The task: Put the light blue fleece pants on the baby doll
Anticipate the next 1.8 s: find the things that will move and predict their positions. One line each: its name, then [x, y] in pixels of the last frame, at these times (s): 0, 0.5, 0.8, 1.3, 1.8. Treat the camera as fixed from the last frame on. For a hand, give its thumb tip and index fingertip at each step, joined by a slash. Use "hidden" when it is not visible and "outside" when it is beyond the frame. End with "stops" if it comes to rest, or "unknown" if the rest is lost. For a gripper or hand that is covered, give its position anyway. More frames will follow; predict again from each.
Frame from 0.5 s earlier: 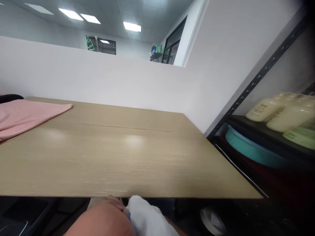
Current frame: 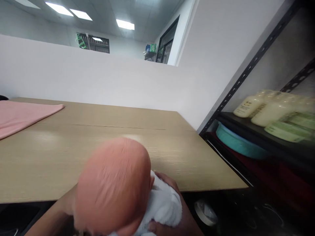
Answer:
baby doll in white outfit: [138, 210] [123, 202] [124, 185] [127, 155] [127, 143]
right hand: [149, 228]/[154, 174] [142, 183]/[148, 159] [142, 165]/[145, 152] [143, 137]/[142, 139] unknown

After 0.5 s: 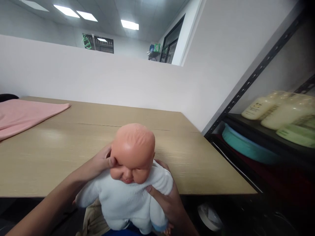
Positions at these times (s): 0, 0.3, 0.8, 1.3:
baby doll in white outfit: [128, 203] [128, 186] [131, 156] [130, 143]
left hand: [117, 157]/[128, 155] [127, 133]/[136, 135] [135, 115]/[141, 127] [133, 112]/[140, 121]
right hand: [146, 184]/[152, 161] [146, 166]/[149, 153] [147, 138]/[145, 140] unknown

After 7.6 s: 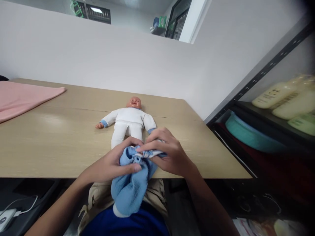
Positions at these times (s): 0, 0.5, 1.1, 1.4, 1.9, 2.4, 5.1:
light blue fleece pants: [133, 176] [134, 171] [144, 153] [146, 150] [141, 161] [138, 168] [130, 165]
left hand: [141, 163]/[144, 147] [139, 148]/[139, 140] [117, 132]/[111, 136] [122, 138]/[125, 125] [141, 140]/[137, 136] [134, 144]/[137, 141] [119, 151]/[118, 151]
right hand: [146, 149]/[139, 152] [143, 142]/[149, 138] [181, 138]/[194, 143] [176, 140]/[188, 139] [163, 133]/[172, 133] [148, 154]/[152, 150] unknown

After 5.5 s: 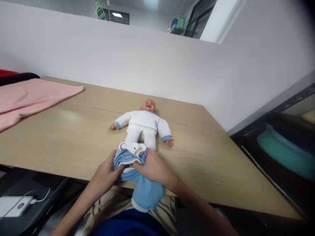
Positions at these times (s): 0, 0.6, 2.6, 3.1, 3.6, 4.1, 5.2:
light blue fleece pants: [139, 172] [142, 163] [142, 152] [146, 154] [148, 152] [147, 150] [149, 144]
left hand: [125, 162]/[125, 155] [130, 151]/[130, 148] unknown
right hand: [132, 160]/[125, 154] [140, 149]/[138, 148] [154, 145]/[149, 138] [157, 150]/[150, 138] [155, 164]/[156, 158] [160, 163]/[152, 157] [167, 150]/[151, 145]

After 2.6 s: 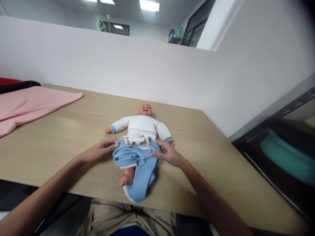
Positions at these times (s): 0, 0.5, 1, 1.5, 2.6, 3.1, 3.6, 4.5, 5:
light blue fleece pants: [137, 162] [141, 164] [143, 162] [142, 160] [144, 154] [144, 155] [142, 177] [142, 171] [143, 163]
right hand: [150, 154]/[145, 146] [153, 160]/[147, 146] [151, 176]/[152, 169] [156, 175]/[148, 168] [162, 160]/[146, 154] [160, 153]/[158, 151] [144, 192]/[147, 176] [151, 178]/[158, 169] [159, 168]/[160, 163]

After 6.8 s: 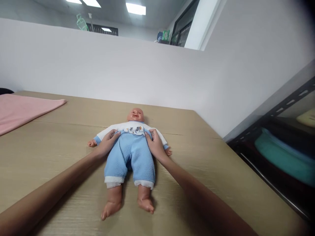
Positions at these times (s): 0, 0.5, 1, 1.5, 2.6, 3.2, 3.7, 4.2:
light blue fleece pants: [130, 153] [130, 154] [131, 154] [132, 156] [132, 156] [134, 158] stops
left hand: [123, 132]/[123, 133] [119, 135]/[118, 136] [119, 138]/[119, 139] [119, 137]/[120, 136] [118, 136]/[119, 137] [116, 139]/[119, 138] [116, 133]/[116, 134] [115, 136]/[115, 138]
right hand: [146, 132]/[148, 134] [148, 139]/[147, 139] [150, 140]/[145, 144] [149, 141]/[146, 137] [152, 139]/[149, 136] [153, 138]/[150, 136] [154, 134]/[154, 136] [112, 133]/[108, 133]

